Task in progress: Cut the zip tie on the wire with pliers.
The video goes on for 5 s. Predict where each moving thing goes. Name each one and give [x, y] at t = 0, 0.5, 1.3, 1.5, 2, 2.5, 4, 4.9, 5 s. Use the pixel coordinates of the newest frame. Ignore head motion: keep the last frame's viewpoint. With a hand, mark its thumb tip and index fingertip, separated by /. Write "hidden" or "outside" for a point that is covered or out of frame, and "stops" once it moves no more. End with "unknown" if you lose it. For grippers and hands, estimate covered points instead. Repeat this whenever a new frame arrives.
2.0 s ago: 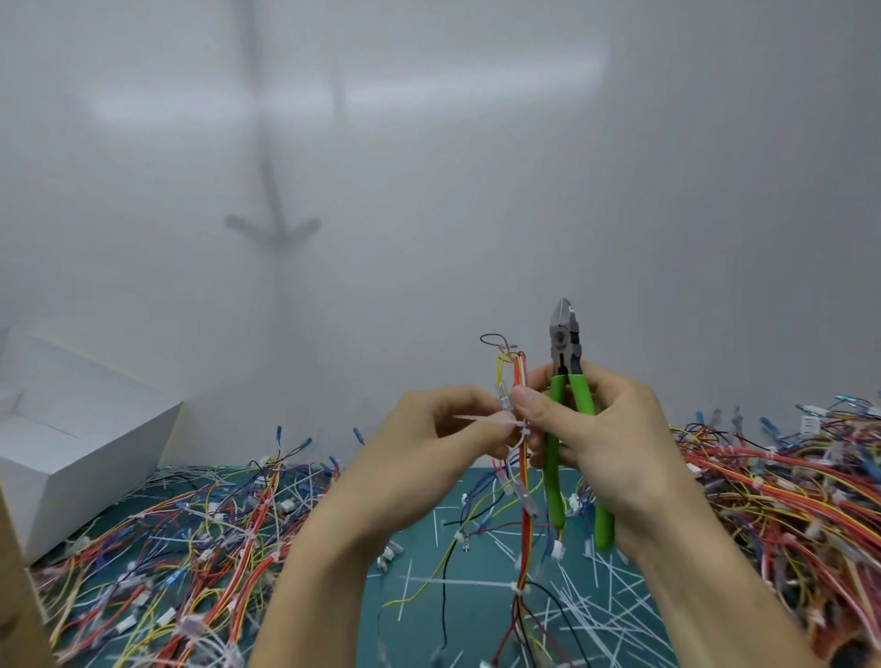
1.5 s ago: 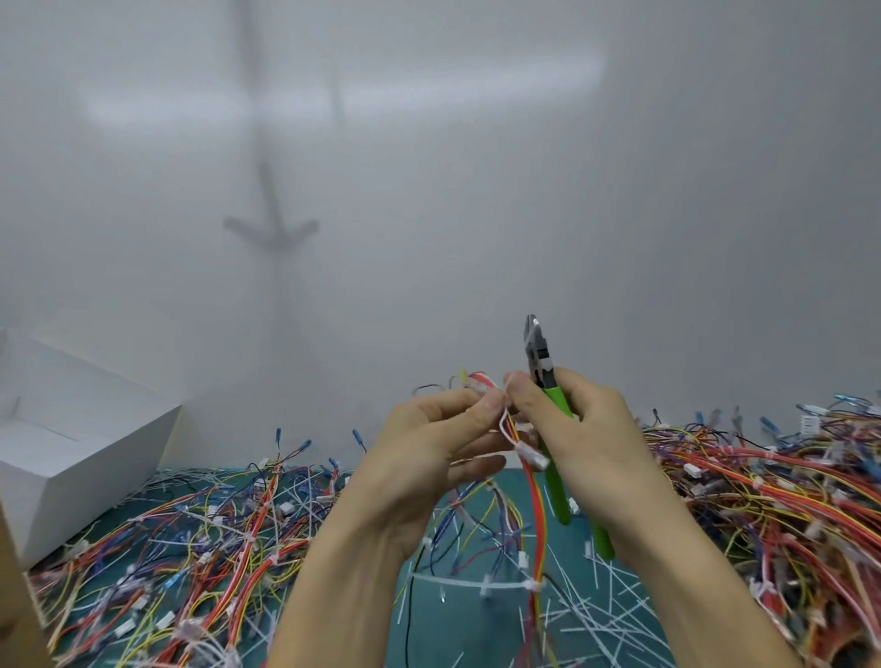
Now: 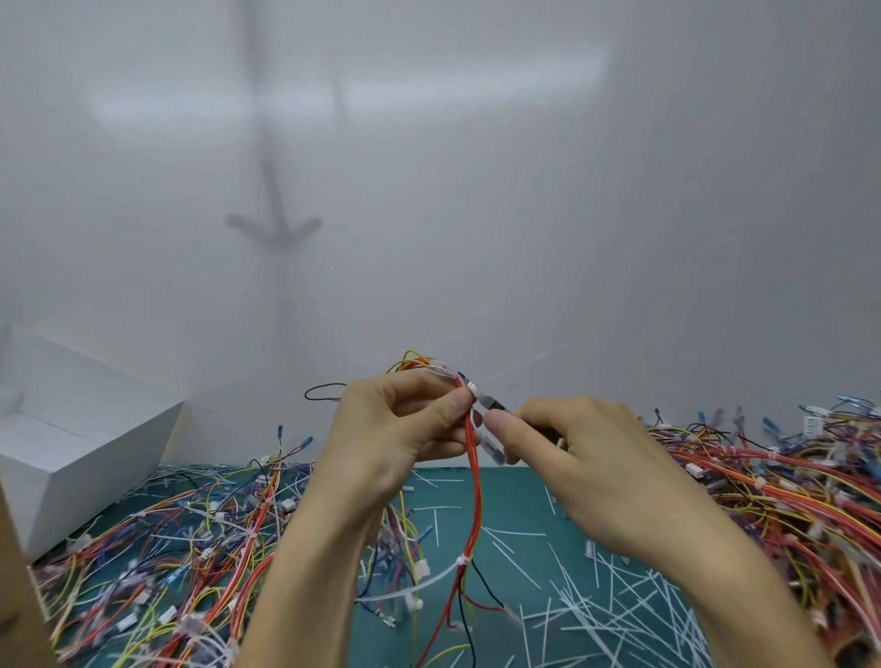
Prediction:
green-handled cutting pliers: [548, 438] [497, 402] [487, 397] [487, 397] [488, 396] [485, 396] [587, 391] [543, 439] [542, 438]
multicolored wire harness: [461, 399] [461, 393] [457, 392] [457, 392] [458, 391] [456, 390] [493, 343] [435, 362] [438, 362]
left hand: [473, 394]/[475, 404] [467, 389]/[476, 392] [463, 392]/[474, 396] [464, 391]/[469, 399] [463, 392]/[470, 397] [460, 390]/[469, 396] [515, 420]/[543, 440] [456, 376]/[462, 385] [460, 377]/[464, 386]
right hand: [491, 412]/[528, 452] [485, 395]/[500, 469] [479, 397]/[510, 468] [478, 396]/[511, 467] [480, 395]/[511, 471] [479, 395]/[505, 475] [531, 371]/[536, 395] [487, 417]/[528, 463] [485, 416]/[526, 459]

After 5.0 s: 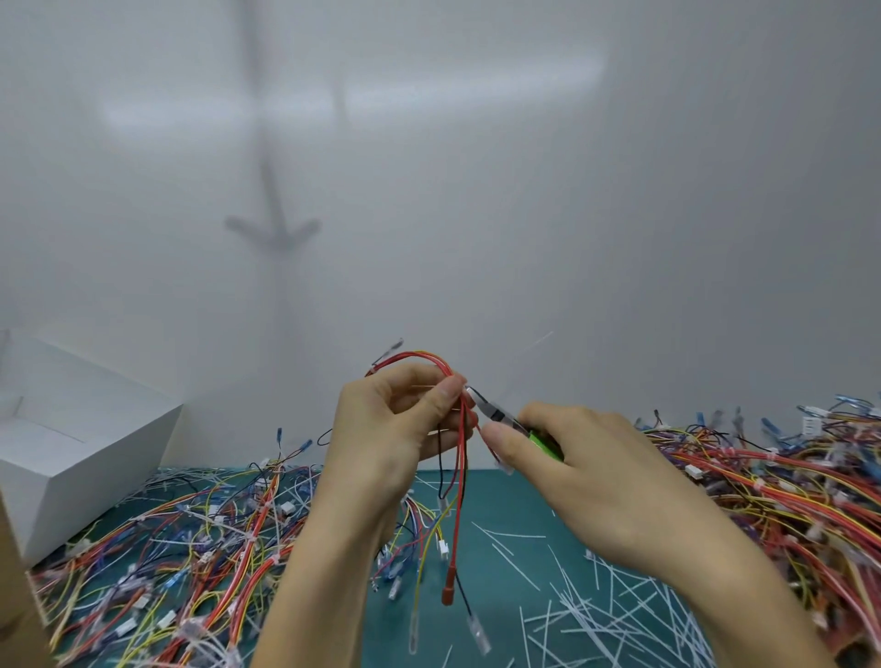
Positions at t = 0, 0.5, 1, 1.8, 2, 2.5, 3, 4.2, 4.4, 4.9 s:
green-handled cutting pliers: [541, 441] [496, 408] [496, 405] [498, 404] [496, 403] [500, 405] [527, 481] [570, 421] [565, 422] [590, 408]
multicolored wire harness: [436, 365] [441, 364] [444, 364] [445, 363] [448, 365] [452, 366] [453, 368] [522, 436] [520, 448] [472, 397]
left hand: [459, 380]/[463, 389] [462, 383]/[468, 388] [464, 388]/[470, 389] [465, 392]/[470, 391] [470, 397]/[473, 397] [470, 399]/[474, 400] [470, 401]/[473, 403] [561, 502]/[555, 498] [531, 505]/[544, 505] [370, 448]/[391, 467]
right hand: [483, 419]/[525, 462] [483, 410]/[516, 478] [482, 405]/[513, 477] [482, 405]/[508, 471] [480, 403]/[518, 473] [484, 404]/[504, 474] [476, 411]/[488, 493] [501, 400]/[508, 430] [489, 411]/[509, 430] [528, 416]/[542, 406]

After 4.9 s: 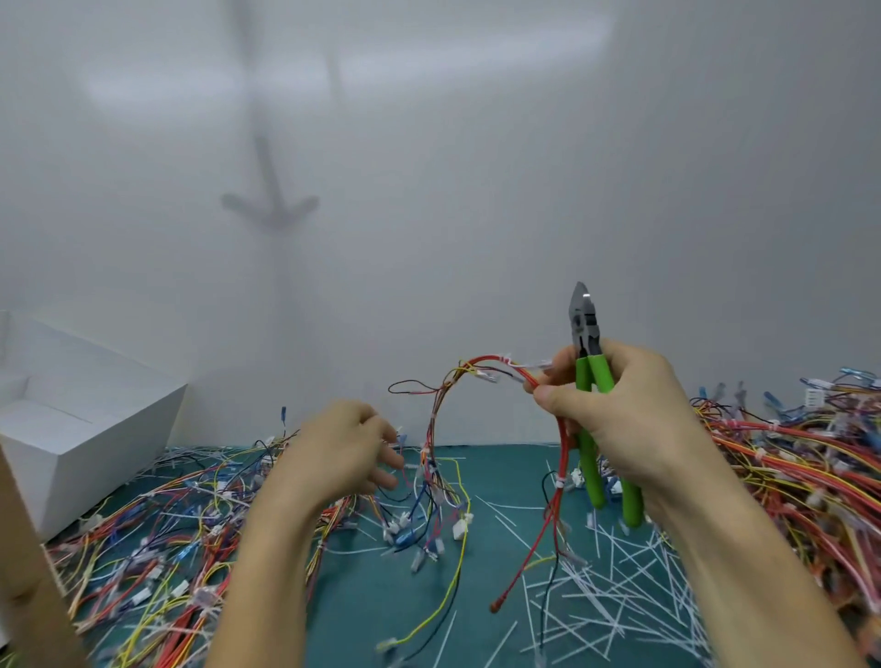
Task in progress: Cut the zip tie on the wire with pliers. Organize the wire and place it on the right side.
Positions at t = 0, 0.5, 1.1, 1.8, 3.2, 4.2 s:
green-handled cutting pliers: [593, 379] [533, 435] [554, 451] [629, 562] [579, 561] [579, 561]
multicolored wire harness: [475, 369] [457, 435] [393, 391] [399, 378] [594, 364] [474, 384]
left hand: [373, 423]/[394, 441] [402, 371]/[459, 421] [405, 381]/[407, 326] [432, 330]/[388, 294] [519, 438]/[511, 436] [476, 378]/[481, 324]
right hand: [531, 388]/[545, 377] [479, 474]/[491, 461] [535, 445]/[560, 466] [513, 497]/[548, 488] [617, 287]/[594, 287] [523, 361]/[497, 374]

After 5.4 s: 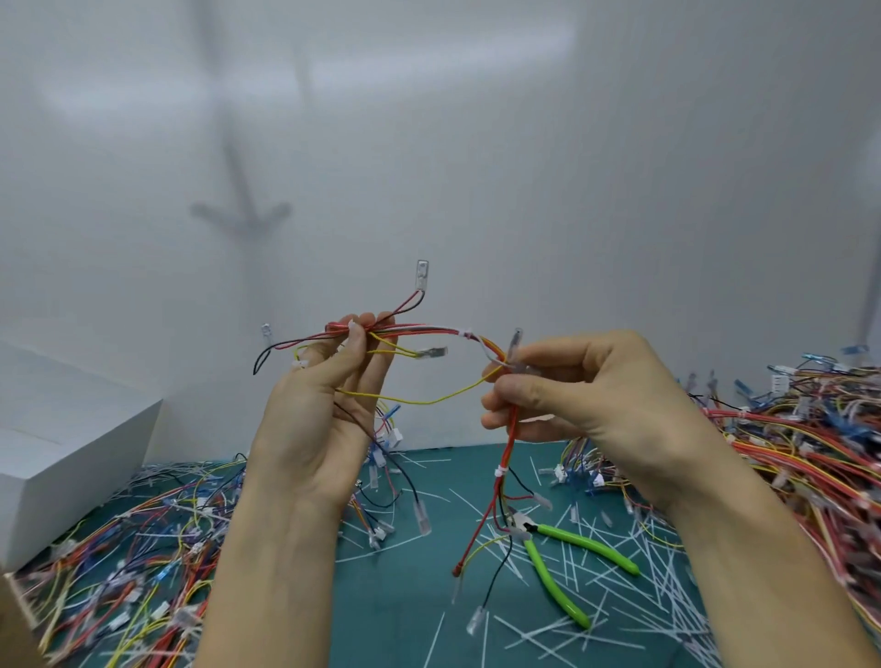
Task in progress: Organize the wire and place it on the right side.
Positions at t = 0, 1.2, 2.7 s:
multicolored wire harness: [434, 337] [548, 363] [540, 343]
left hand: [362, 326]/[367, 311] [495, 400]/[510, 383] [388, 367]/[401, 380]
right hand: [498, 388]/[490, 385] [550, 315]/[521, 306] [613, 287]/[595, 277]

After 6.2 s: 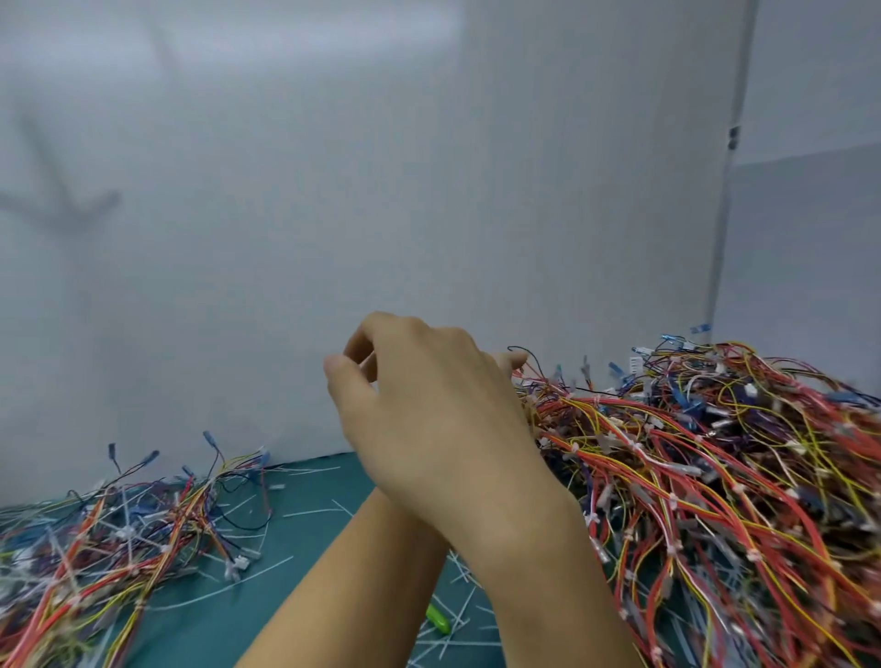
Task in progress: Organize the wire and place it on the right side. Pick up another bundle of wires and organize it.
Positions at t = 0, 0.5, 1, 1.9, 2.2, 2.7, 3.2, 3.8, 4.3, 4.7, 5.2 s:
multicolored wire harness with white plug: hidden hidden hidden [223, 516] [223, 455] [341, 423] [343, 408] [355, 401] [369, 398] [427, 382] [380, 390]
red and yellow wire harness: hidden hidden hidden hidden hidden [103, 619] [97, 605] outside [96, 620] [53, 627] outside

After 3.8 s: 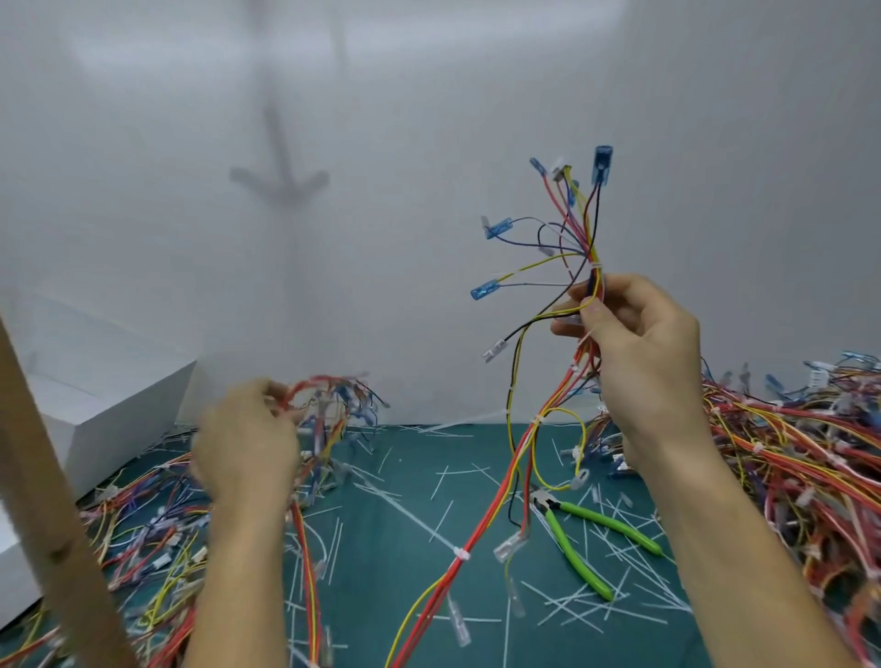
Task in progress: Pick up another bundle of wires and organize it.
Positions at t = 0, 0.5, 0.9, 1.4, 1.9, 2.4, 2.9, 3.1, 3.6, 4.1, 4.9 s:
multicolored wire harness with white plug: [580, 369] [593, 368] [644, 361] [606, 362] [599, 366] [595, 361] [569, 358] [549, 362] [500, 358] [509, 357] [475, 345]
red and yellow wire harness: [300, 461] [329, 515] [301, 513] [290, 514] [290, 514] [290, 514] hidden hidden hidden hidden hidden
left hand: [295, 400]/[286, 389] [350, 523]/[314, 504] [274, 492]/[286, 479] [451, 409]/[448, 398] [378, 447]/[380, 431] [371, 449]/[385, 435] [503, 265]/[525, 271] [553, 298]/[538, 298] [502, 323]/[493, 301] [520, 324]/[517, 300] [478, 298]/[456, 285]
right hand: [591, 295]/[573, 285] [606, 286]/[587, 285] [656, 282]/[640, 278] [602, 286]/[589, 279] [595, 292]/[583, 286] [600, 287]/[584, 280] [554, 306]/[561, 286] [521, 325]/[538, 312] [539, 318]/[533, 304] [574, 304]/[548, 307] [520, 351]/[510, 347]

